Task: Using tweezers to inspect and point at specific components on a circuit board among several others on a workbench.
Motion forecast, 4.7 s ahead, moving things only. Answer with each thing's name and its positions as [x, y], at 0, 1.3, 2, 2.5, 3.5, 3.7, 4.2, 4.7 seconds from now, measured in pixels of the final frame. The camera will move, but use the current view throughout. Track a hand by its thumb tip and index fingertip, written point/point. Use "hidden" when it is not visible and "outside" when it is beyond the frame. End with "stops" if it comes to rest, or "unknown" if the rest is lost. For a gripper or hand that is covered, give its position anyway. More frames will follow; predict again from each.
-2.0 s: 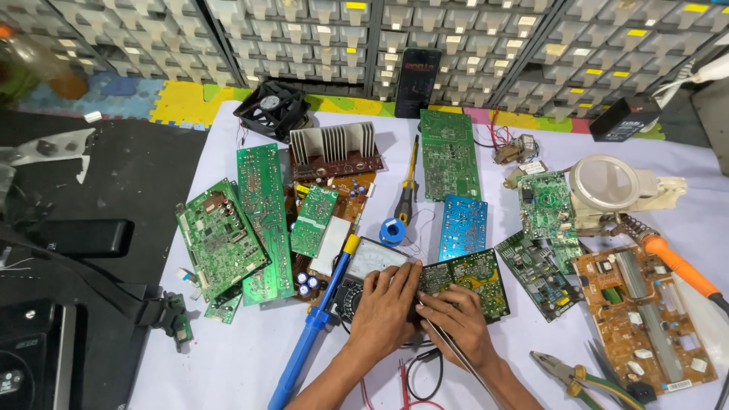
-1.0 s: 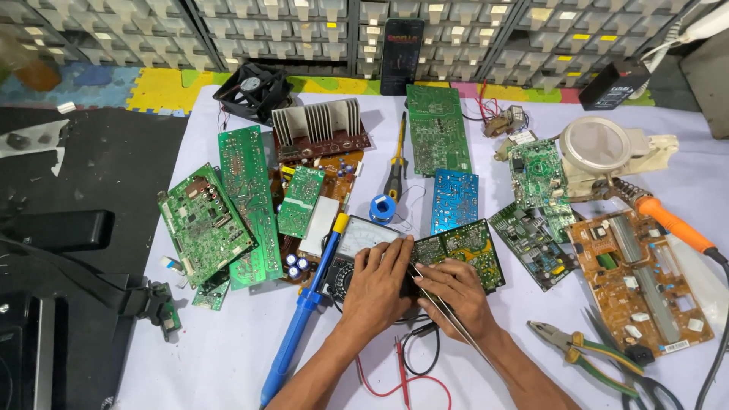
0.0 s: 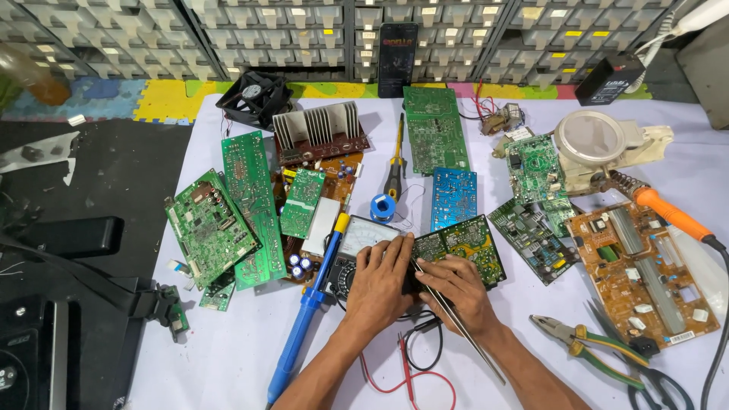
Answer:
long metal tweezers: [458, 321] [458, 311] [456, 314] [456, 314] [464, 299] [466, 303] [464, 297] [475, 300]
left hand: [410, 290]/[410, 235] [409, 295]/[411, 233] [416, 292]/[411, 232] [414, 292]/[411, 233] [421, 294]/[411, 231] [420, 293]/[411, 231] [406, 286]/[411, 222] [401, 278]/[410, 217]
right hand: [422, 292]/[418, 274] [424, 285]/[419, 269] [423, 286]/[417, 273] [422, 289]/[416, 275] [435, 273]/[430, 259] [435, 273]/[428, 260] [437, 270]/[433, 258] [441, 267]/[436, 257]

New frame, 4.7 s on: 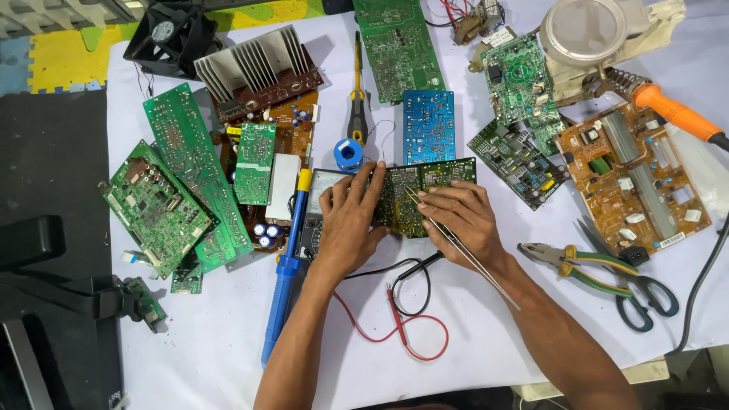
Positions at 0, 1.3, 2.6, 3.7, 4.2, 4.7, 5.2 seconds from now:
long metal tweezers: [461, 248] [451, 249] [458, 246] [469, 249] [454, 237] [442, 245] [441, 244]
left hand: [383, 232]/[382, 165] [385, 233]/[382, 169] [385, 231]/[380, 167] [386, 231]/[370, 160] [387, 232]/[368, 159] [385, 232]/[372, 161] [387, 231]/[374, 161]

